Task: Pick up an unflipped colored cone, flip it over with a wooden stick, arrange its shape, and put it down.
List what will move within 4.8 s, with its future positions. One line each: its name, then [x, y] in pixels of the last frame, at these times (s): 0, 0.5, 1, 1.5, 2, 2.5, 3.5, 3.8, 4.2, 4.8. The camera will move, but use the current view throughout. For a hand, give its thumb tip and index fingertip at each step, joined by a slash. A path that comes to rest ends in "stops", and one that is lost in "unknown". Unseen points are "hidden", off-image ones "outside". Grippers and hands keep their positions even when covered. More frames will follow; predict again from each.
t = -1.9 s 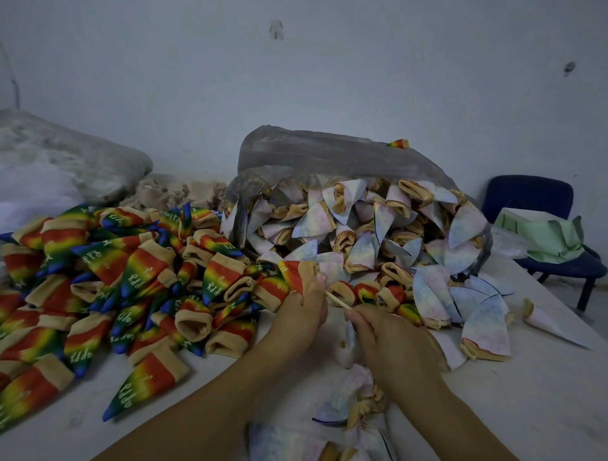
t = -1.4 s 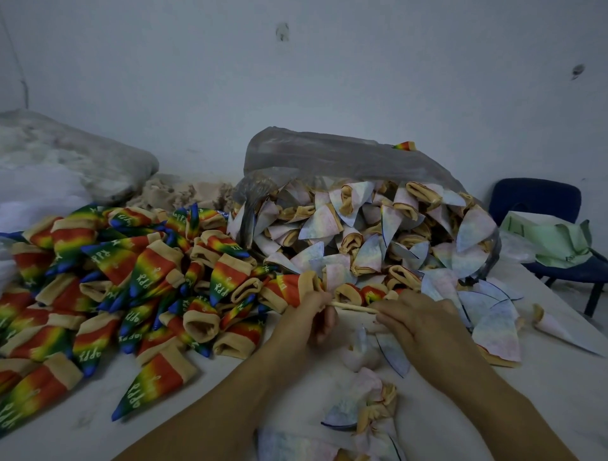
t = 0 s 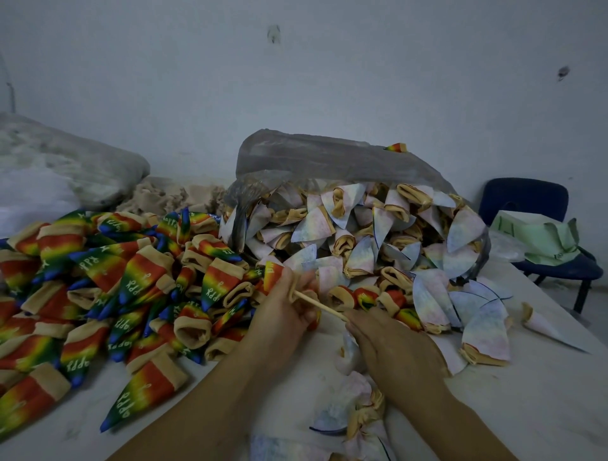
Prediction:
thin wooden stick: [325, 307] [323, 311] [329, 312] [325, 310] [332, 303] [333, 307] stops
rainbow fabric cone with tan cuff: [279, 281] [276, 276] [283, 286] [289, 286] [297, 281] [284, 283] [296, 288] [300, 284] [298, 287] [308, 281]
left hand: [291, 269]/[321, 278] [296, 271]/[313, 281] [310, 293]/[301, 326] [326, 289]/[336, 318] [318, 268]/[322, 268] [302, 273]/[294, 305] [283, 270]/[313, 282] [297, 269]/[328, 303] [285, 275]/[317, 297] [312, 274]/[334, 308]
right hand: [359, 346]/[347, 327] [356, 338]/[344, 325] [353, 325]/[343, 326] [342, 317]/[334, 319] [347, 318]/[342, 324] [362, 322]/[358, 321] [366, 313]/[364, 324] [351, 312]/[343, 325] [351, 312]/[348, 324] [345, 318]/[333, 333]

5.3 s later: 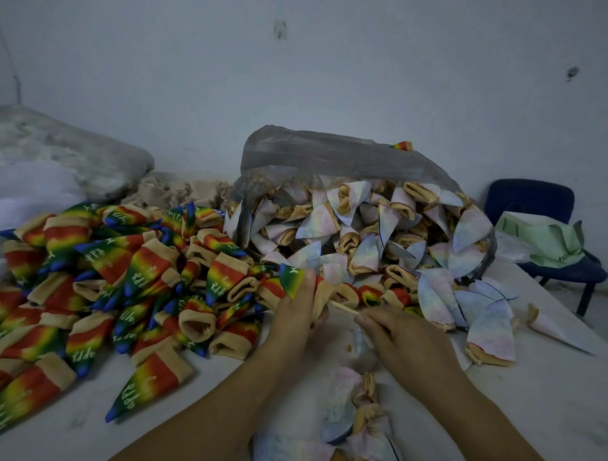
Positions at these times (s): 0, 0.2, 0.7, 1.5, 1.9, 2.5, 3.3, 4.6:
thin wooden stick: [340, 306] [339, 306] [349, 303] [341, 305] [338, 308] [358, 302] [363, 310] [368, 269]
rainbow fabric cone with tan cuff: [307, 286] [312, 284] [311, 296] [307, 286] [310, 283] [317, 297] [323, 298] [343, 311]
left hand: [310, 265]/[330, 311] [313, 268]/[346, 304] [324, 284]/[335, 277] [302, 258]/[329, 298] [309, 260]/[335, 296] [322, 281]/[346, 299] [346, 294]/[356, 320] [323, 281]/[352, 291]
right hand: [361, 315]/[355, 326] [350, 315]/[337, 318] [386, 334]/[373, 315] [368, 325]/[351, 309] [348, 318]/[332, 318] [375, 311]/[377, 321] [376, 313]/[374, 327] [365, 303]/[363, 322]

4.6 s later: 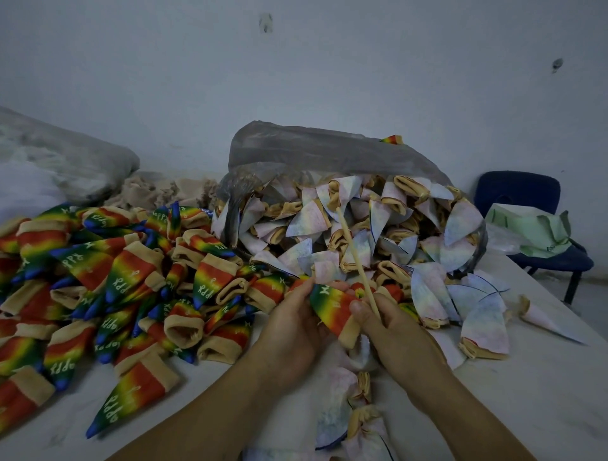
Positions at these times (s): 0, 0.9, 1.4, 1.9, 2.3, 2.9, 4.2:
thin wooden stick: [359, 266] [359, 265] [388, 295] [376, 264] [368, 266] [358, 272] [360, 284]
rainbow fabric cone with tan cuff: [334, 310] [338, 299] [355, 300] [341, 299] [340, 301] [322, 300] [311, 282]
left hand: [314, 279]/[344, 290] [324, 279]/[333, 287] [342, 299]/[359, 289] [341, 290]/[350, 284] [341, 294]/[349, 288] [321, 275]/[337, 275] [306, 269]/[338, 295]
right hand: [357, 302]/[356, 321] [346, 301]/[337, 307] [366, 292]/[361, 326] [353, 297]/[352, 303] [354, 297]/[352, 306] [346, 301]/[353, 308] [380, 295]/[378, 308]

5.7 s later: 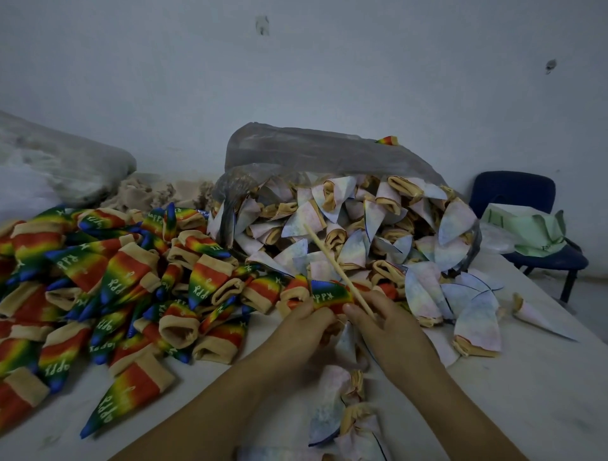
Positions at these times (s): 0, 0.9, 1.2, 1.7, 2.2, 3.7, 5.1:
thin wooden stick: [342, 274] [370, 268] [364, 272] [384, 260] [389, 259] [385, 256] [411, 260]
rainbow fabric cone with tan cuff: [330, 297] [190, 258] stops
rainbow fabric cone with tan cuff: [267, 261] [267, 261] [286, 258] [319, 252] [345, 289] [359, 283] [364, 294]
left hand: [332, 312]/[345, 317] [307, 280]/[309, 265] [281, 269]/[275, 241] [304, 247]/[311, 269] [334, 283]/[340, 274] [351, 284]/[356, 287] [358, 278]/[363, 283]
right hand: [344, 304]/[345, 310] [387, 296]/[371, 312] [384, 299]/[370, 315] [377, 287]/[366, 299] [369, 290]/[361, 290] [370, 285]/[366, 293] [379, 282]/[366, 291]

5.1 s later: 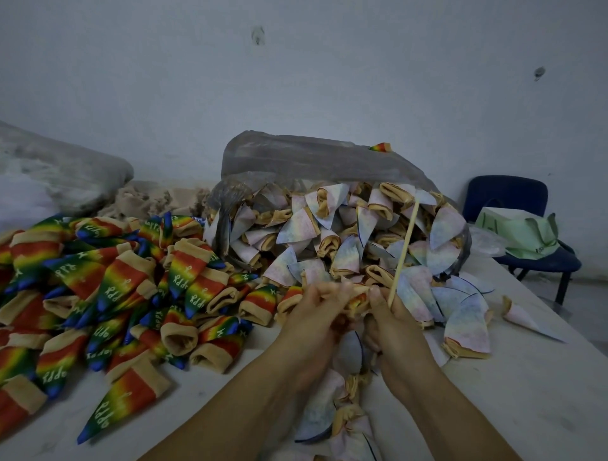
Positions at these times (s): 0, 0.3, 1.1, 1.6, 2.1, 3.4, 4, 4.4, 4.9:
thin wooden stick: [401, 264] [398, 264] [378, 270] [401, 268] [387, 275] [317, 293] [329, 304] [364, 305] [355, 304]
rainbow fabric cone with tan cuff: [355, 298] [353, 300] [341, 292] [348, 294] [336, 297] [278, 280] [289, 280] [331, 283] [325, 278]
left hand: [349, 282]/[355, 288] [342, 288]/[347, 287] [326, 282]/[343, 282] [329, 286]/[343, 288] [335, 301]/[342, 297] [280, 271]/[294, 262] [293, 262]/[305, 268] [334, 263]/[345, 262] [325, 260]/[321, 254]
right hand: [371, 286]/[358, 295] [370, 286]/[357, 286] [356, 285]/[349, 291] [360, 295]/[353, 294] [353, 293]/[337, 292] [356, 310]/[362, 338] [356, 312]/[369, 330] [389, 314]/[401, 337] [375, 313]/[381, 328]

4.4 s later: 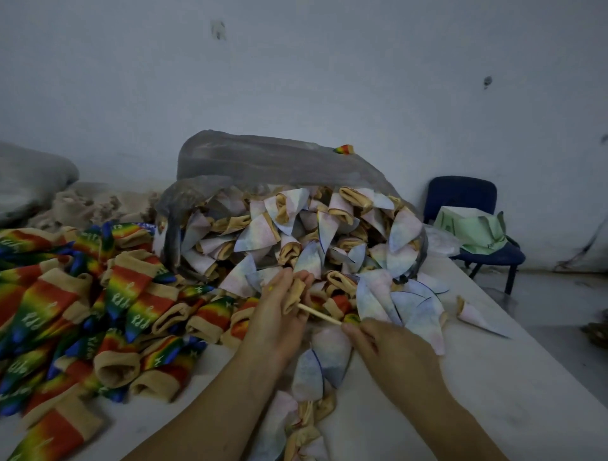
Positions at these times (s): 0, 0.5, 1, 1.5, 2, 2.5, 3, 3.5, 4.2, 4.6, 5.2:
rainbow fabric cone with tan cuff: [291, 293] [284, 289] [291, 287] [289, 287] [299, 282] [295, 283] [289, 282] [301, 278] [288, 287] [299, 288] [292, 289]
left hand: [294, 272]/[305, 270] [283, 270]/[281, 262] [295, 275]/[311, 276] [298, 268]/[306, 311] [299, 271]/[311, 300] [297, 271]/[305, 304] [296, 273]/[312, 311] [314, 276]/[325, 319] [306, 282]/[314, 329] [312, 287]/[332, 313] [290, 274]/[303, 293]
right hand: [347, 326]/[360, 346] [334, 324]/[341, 338] [329, 323]/[328, 329] [341, 327]/[343, 356] [348, 325]/[346, 353] [345, 323]/[343, 337] [346, 317]/[341, 331] [339, 310]/[332, 339] [325, 323]/[332, 349] [326, 323]/[323, 341] [344, 324]/[348, 345]

